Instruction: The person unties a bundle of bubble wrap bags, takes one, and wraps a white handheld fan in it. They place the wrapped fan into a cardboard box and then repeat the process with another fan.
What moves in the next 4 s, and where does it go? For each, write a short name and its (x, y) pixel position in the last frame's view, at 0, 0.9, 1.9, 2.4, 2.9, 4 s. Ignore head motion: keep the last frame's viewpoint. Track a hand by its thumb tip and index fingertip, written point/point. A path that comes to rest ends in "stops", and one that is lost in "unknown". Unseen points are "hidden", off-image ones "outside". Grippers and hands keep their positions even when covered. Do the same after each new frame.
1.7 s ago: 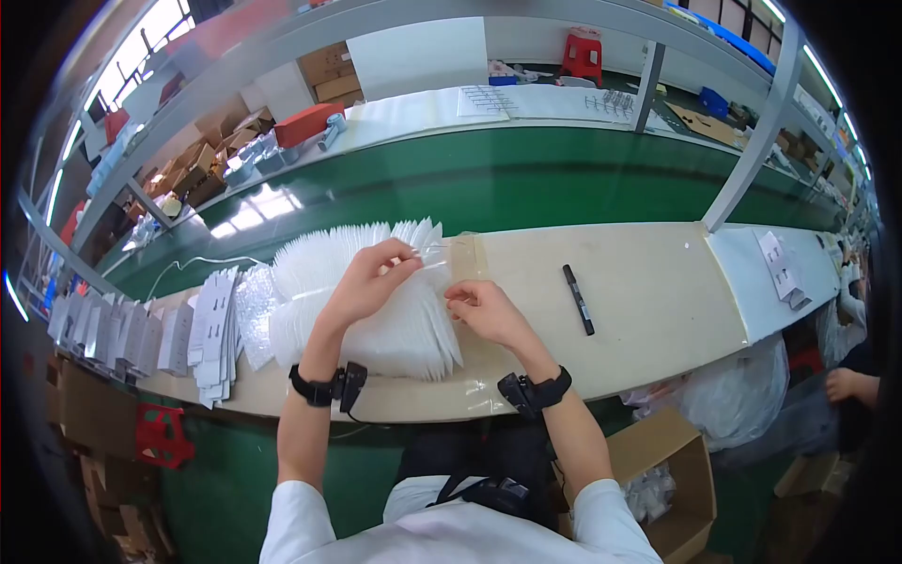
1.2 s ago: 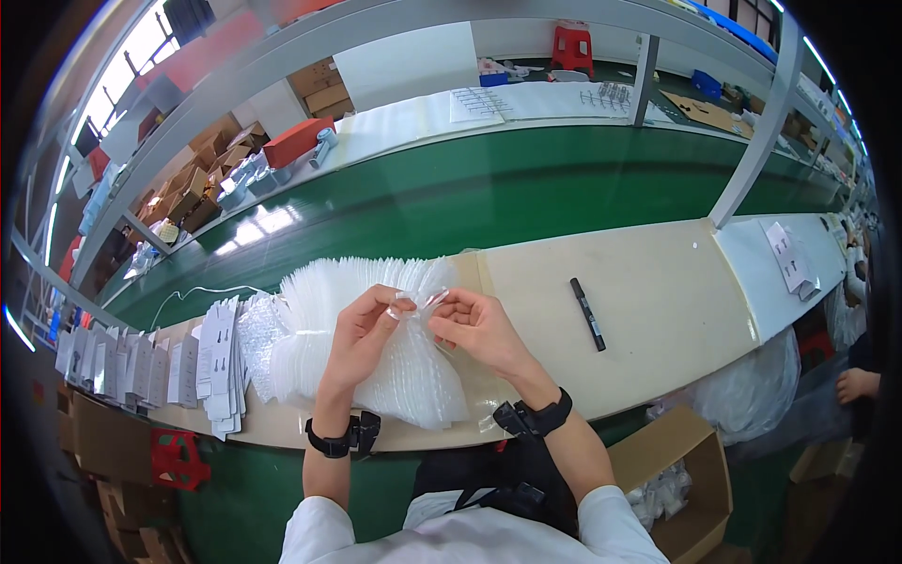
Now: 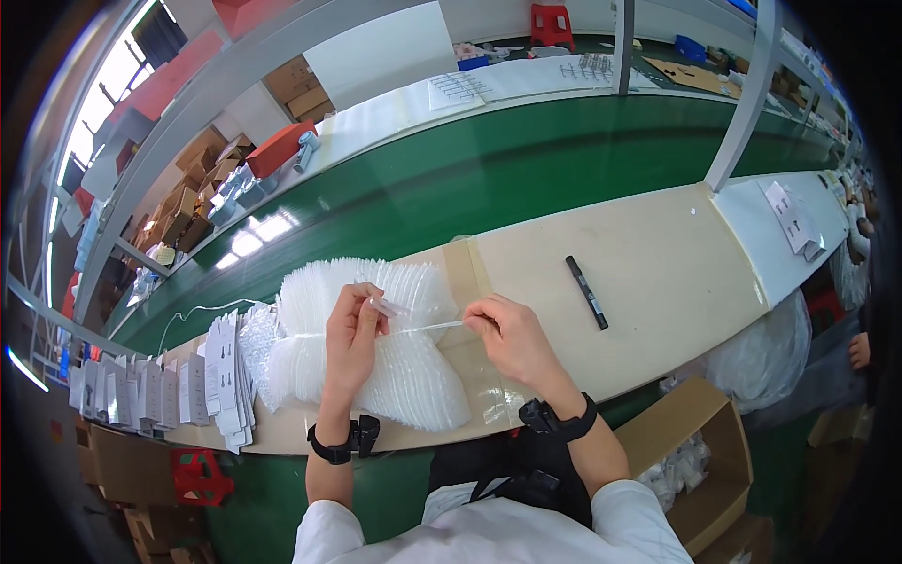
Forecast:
bundle of bubble wrap bags: (374, 345) (374, 345) (370, 337) (383, 342) (414, 335) (409, 329)
white plastic tie string: (416, 327) (451, 327) (295, 305) (164, 325) (244, 212) (329, 243)
left hand: (370, 299)/(379, 301) (352, 294)/(361, 304) (242, 326)/(198, 299) (120, 349)/(109, 345) (164, 229)/(154, 219) (292, 349)/(278, 328)
right hand: (473, 320)/(472, 316) (606, 292)/(609, 290) (466, 359)/(466, 332) (483, 334)/(485, 310) (521, 304)/(516, 293) (499, 324)/(492, 306)

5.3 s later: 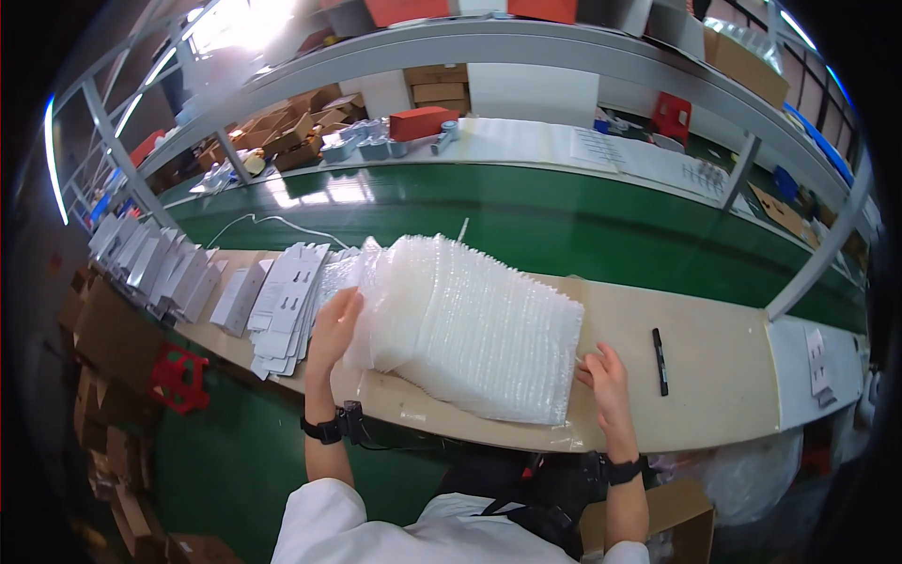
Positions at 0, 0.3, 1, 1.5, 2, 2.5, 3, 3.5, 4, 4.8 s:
black marker pen: (660, 361) (660, 361) (660, 361) (655, 359) (680, 361) (769, 375) stops
bubble wrap bag: (338, 275) (338, 288) (361, 293) (390, 299) (581, 292) (590, 334) (603, 365) (592, 351) (615, 338) (641, 348)
left hand: (364, 302)/(361, 293) (326, 315)/(314, 318) unknown
right hand: (590, 356)/(591, 346) (612, 375)/(612, 365) (638, 410)/(641, 400) (651, 390)/(658, 388) (678, 391)/(680, 393) (769, 398)/(774, 396) (690, 407)/(708, 390) (624, 361)/(619, 347) (641, 350)/(640, 341) (644, 366)/(628, 355)

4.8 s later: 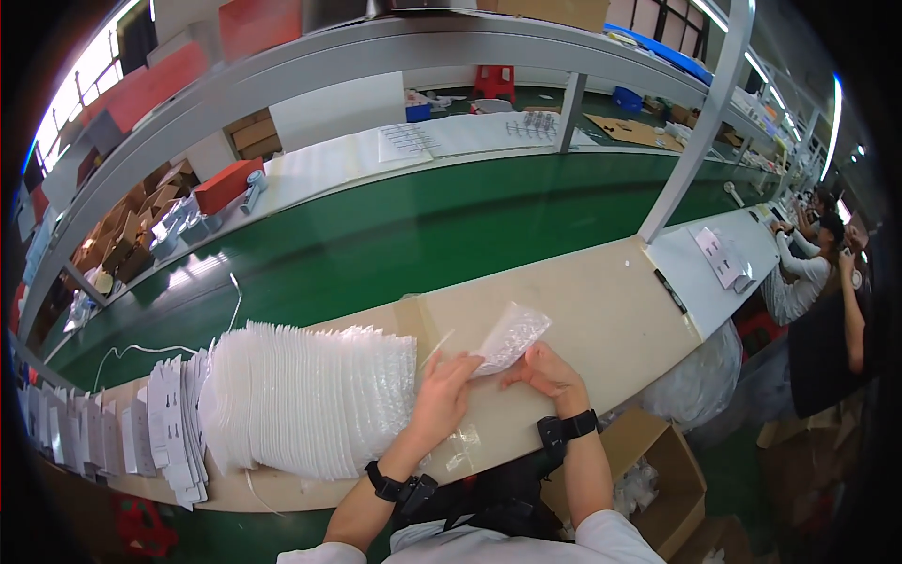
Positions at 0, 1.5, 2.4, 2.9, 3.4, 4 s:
bubble wrap bag: (507, 340) (461, 307) (442, 326) stops
left hand: (475, 392)/(478, 360) (449, 361)/(437, 344) (450, 371)/(445, 364) (447, 375)/(445, 368) unknown
right hand: (516, 360)/(495, 353) (443, 362)/(442, 372) (478, 345)/(464, 335) stops

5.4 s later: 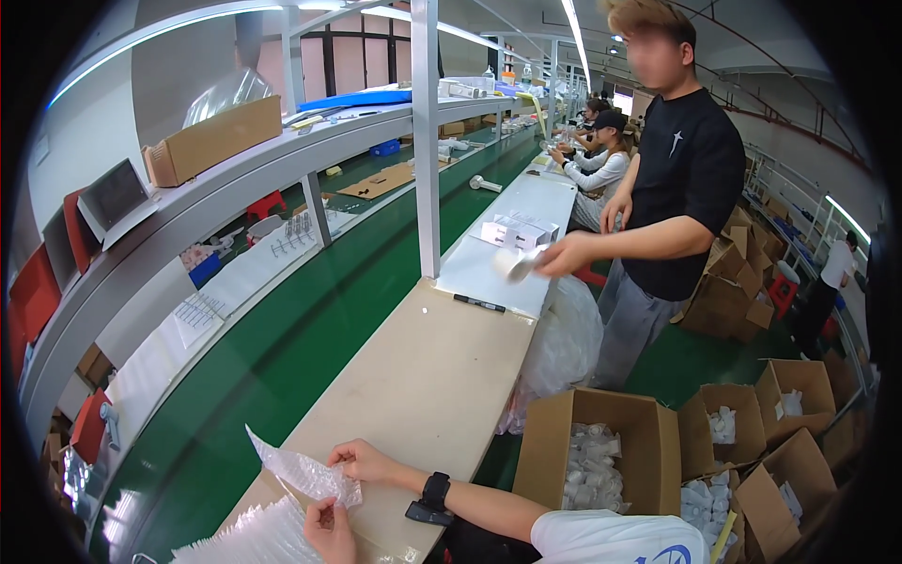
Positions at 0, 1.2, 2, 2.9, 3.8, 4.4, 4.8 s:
bubble wrap bag: (306, 474) (319, 463) (301, 461) (308, 468) (307, 464) (323, 461) (343, 478)
white handheld fan: (519, 264) (412, 383) (387, 441) (381, 462) (382, 462) (380, 461) (385, 472)
left hand: (337, 505)/(334, 501) (348, 463)/(345, 463) (352, 466)/(349, 461) (365, 480)/(356, 463) (361, 483)/(354, 448) (367, 486)/(361, 452) (389, 487)/(380, 464)
right hand: (345, 474)/(329, 470) (440, 405)/(441, 379) (424, 451)/(410, 425) (411, 470)/(404, 443) (403, 456)/(405, 454) (403, 459)/(404, 448) (400, 482)/(386, 450)

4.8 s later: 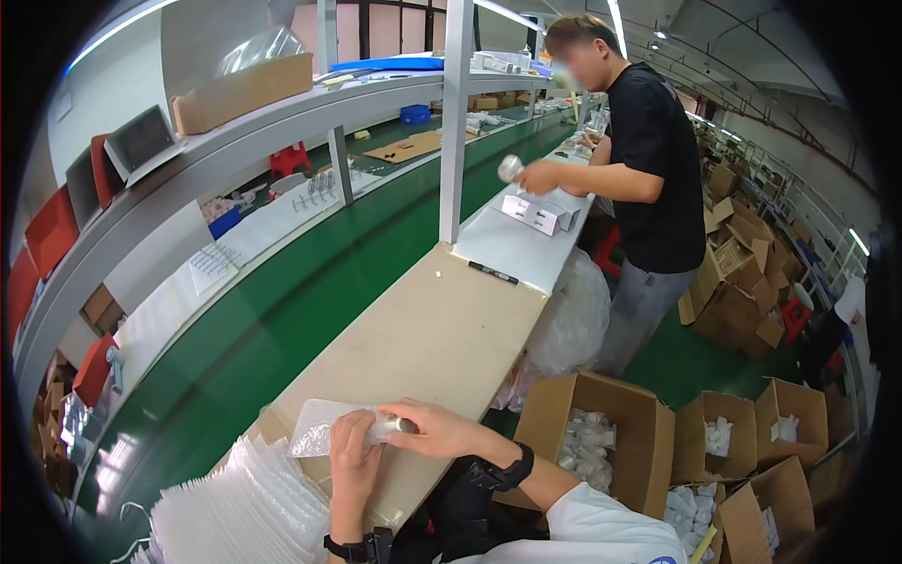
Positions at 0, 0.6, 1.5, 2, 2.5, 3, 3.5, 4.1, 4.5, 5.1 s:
bubble wrap bag: (335, 427) (381, 437) (532, 418) (596, 473) hidden hidden hidden hidden hidden hidden
white handheld fan: (378, 424) (378, 427) (534, 413) (596, 473) hidden hidden hidden hidden hidden hidden
white handheld fan: (513, 171) (513, 171) (513, 171) (513, 171) (513, 171) (513, 171) (513, 171) (428, 323) (435, 328) (446, 355)
bubble wrap bag: hidden hidden hidden hidden hidden hidden hidden (266, 462) (292, 444) (365, 405)
left hand: (380, 442)/(374, 418) (369, 429)/(350, 403) (374, 438)/(378, 426) (328, 451)/(333, 449) (298, 491)/(286, 480) (336, 508)/(321, 498) (302, 507)/(299, 500) (290, 505)/(282, 497) (286, 471)/(275, 464) (379, 466)/(368, 454)
right hand: (391, 438)/(382, 404) (395, 429)/(385, 404) (545, 398)/(548, 386) (604, 464)/(609, 464) (600, 411)/(602, 408) (440, 340)/(442, 322) (425, 367)/(427, 349) (451, 345)/(461, 325) (451, 348)/(466, 331) (459, 384)/(471, 363)

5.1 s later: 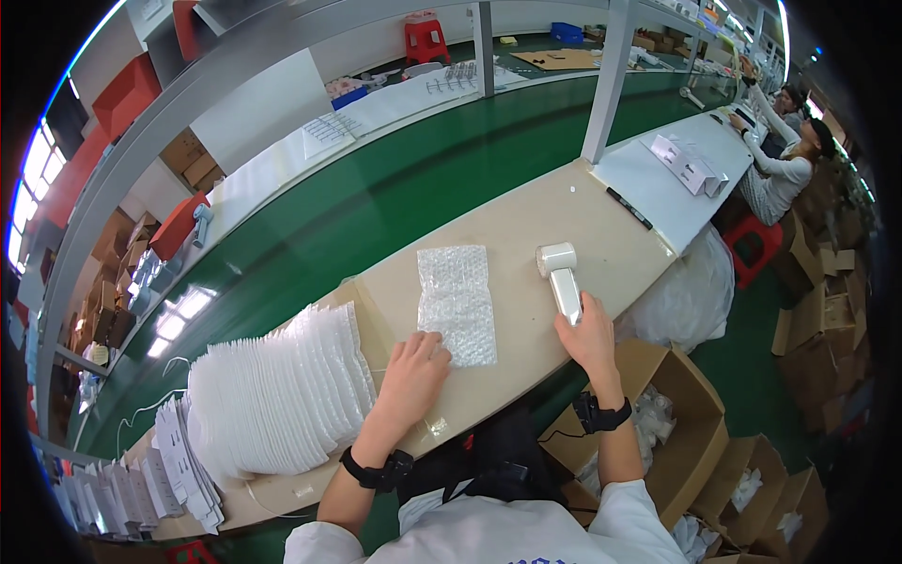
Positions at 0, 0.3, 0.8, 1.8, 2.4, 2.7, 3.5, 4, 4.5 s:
white handheld fan: (561, 279) (559, 281) (505, 372) (495, 344) (490, 343) (482, 350) (483, 322) (472, 335) (453, 321)
bubble wrap bag: (457, 305) (438, 300) (433, 297) (415, 315) (401, 305) (409, 304) (435, 283) (427, 332) (458, 337)
left hand: (447, 373)/(440, 357) (454, 360)/(449, 356) (453, 339)/(452, 334) (451, 352)/(454, 334) (458, 361)/(471, 323) (468, 373)/(487, 338) (440, 354)/(440, 328) (445, 351)/(442, 343) (427, 332)/(423, 325)
right hand: (560, 314)/(580, 296) (557, 315)/(577, 304) (542, 395)/(531, 357) (517, 371)/(515, 340) (506, 368)/(507, 340) (488, 370)/(491, 344) (485, 345)/(510, 324) (487, 356)/(491, 311) (481, 330)/(478, 298)

